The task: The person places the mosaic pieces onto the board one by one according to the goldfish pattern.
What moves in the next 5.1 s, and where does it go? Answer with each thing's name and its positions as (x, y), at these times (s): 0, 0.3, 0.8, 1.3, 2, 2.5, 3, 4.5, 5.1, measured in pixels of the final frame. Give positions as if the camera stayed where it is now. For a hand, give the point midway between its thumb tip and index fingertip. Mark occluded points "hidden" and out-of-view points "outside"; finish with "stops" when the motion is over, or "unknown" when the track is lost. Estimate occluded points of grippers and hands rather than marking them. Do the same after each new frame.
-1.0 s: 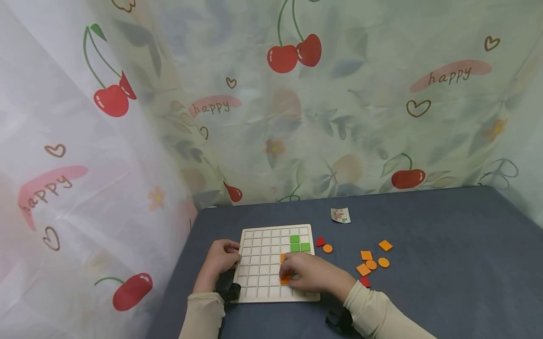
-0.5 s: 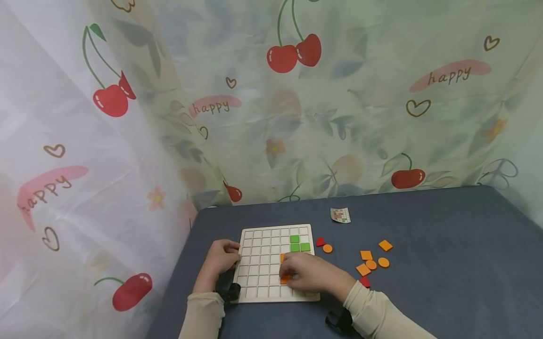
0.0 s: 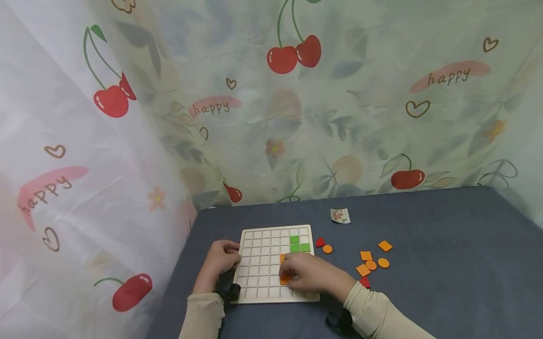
orange square tile: (385, 246) (385, 246) (385, 246) (385, 246) (385, 245) (385, 245) (384, 245) (333, 250) (296, 250)
right hand: (284, 277) (287, 273) (308, 267) (339, 252) (371, 243) (376, 244) (375, 244) (326, 248) (290, 250)

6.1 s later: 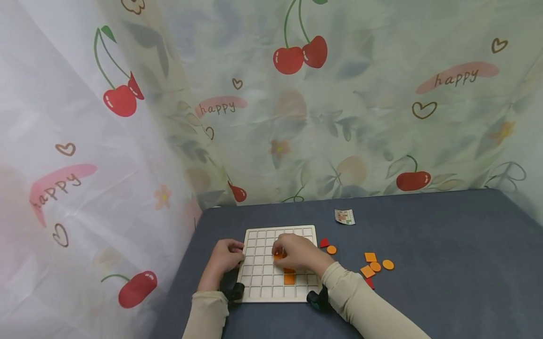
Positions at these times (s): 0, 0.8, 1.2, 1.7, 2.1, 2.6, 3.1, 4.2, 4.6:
orange square tile: (371, 257) (371, 257) (371, 257) (371, 257) (371, 257) (369, 256) (367, 255) (366, 253) (350, 248)
right hand: (274, 256) (276, 255) (292, 252) (336, 250) (357, 254) (365, 257) (362, 256) (360, 253) (345, 249)

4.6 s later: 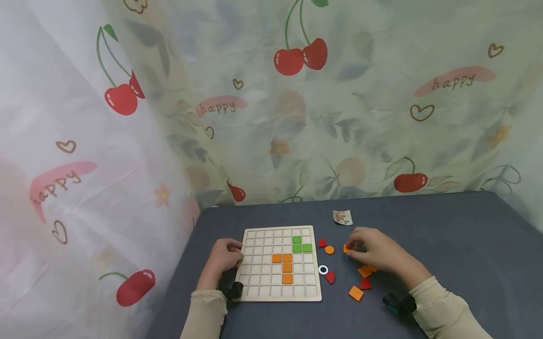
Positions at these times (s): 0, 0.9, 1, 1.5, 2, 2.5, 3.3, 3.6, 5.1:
orange square tile: (348, 249) (283, 263) (280, 264) (276, 267) stops
right hand: (343, 249) (280, 263) (278, 264) (276, 265) (277, 265) (276, 260) (278, 261) (288, 261) (360, 271)

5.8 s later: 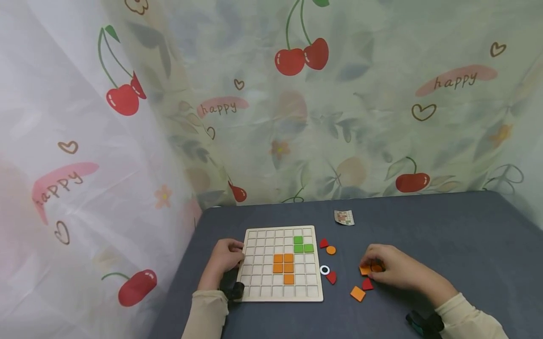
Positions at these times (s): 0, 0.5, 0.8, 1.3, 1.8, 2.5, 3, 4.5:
orange square tile: (366, 270) (355, 266) (343, 266) (318, 267) (297, 273) (279, 278) stops
right hand: (359, 269) (350, 264) (339, 265) (315, 266) (296, 271) (278, 276) stops

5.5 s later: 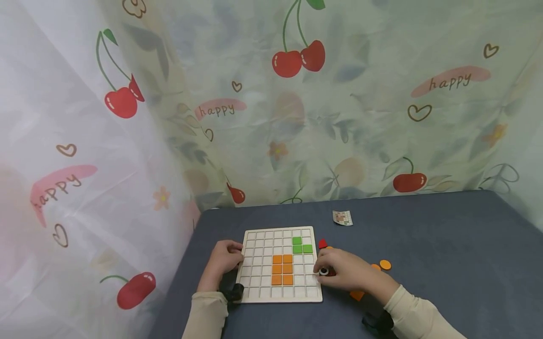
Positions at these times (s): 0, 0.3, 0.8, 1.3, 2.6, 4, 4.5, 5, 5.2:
red quarter-circle tile: hidden (330, 276) (330, 279) (330, 282) (325, 283) (269, 276) stops
right hand: (314, 272) (323, 274) (326, 272) (327, 279) (320, 281) (265, 275) stops

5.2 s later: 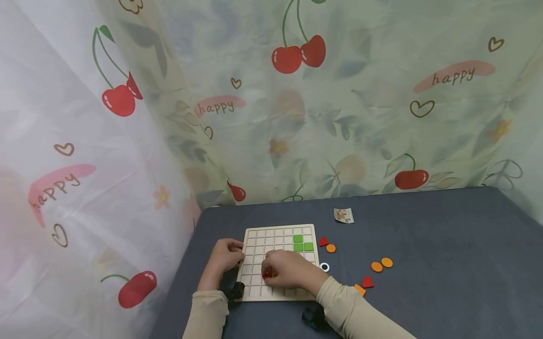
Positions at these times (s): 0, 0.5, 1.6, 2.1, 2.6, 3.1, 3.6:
right hand: (265, 275) (274, 271) (309, 265) (319, 265) (320, 266) (319, 264) (314, 259)

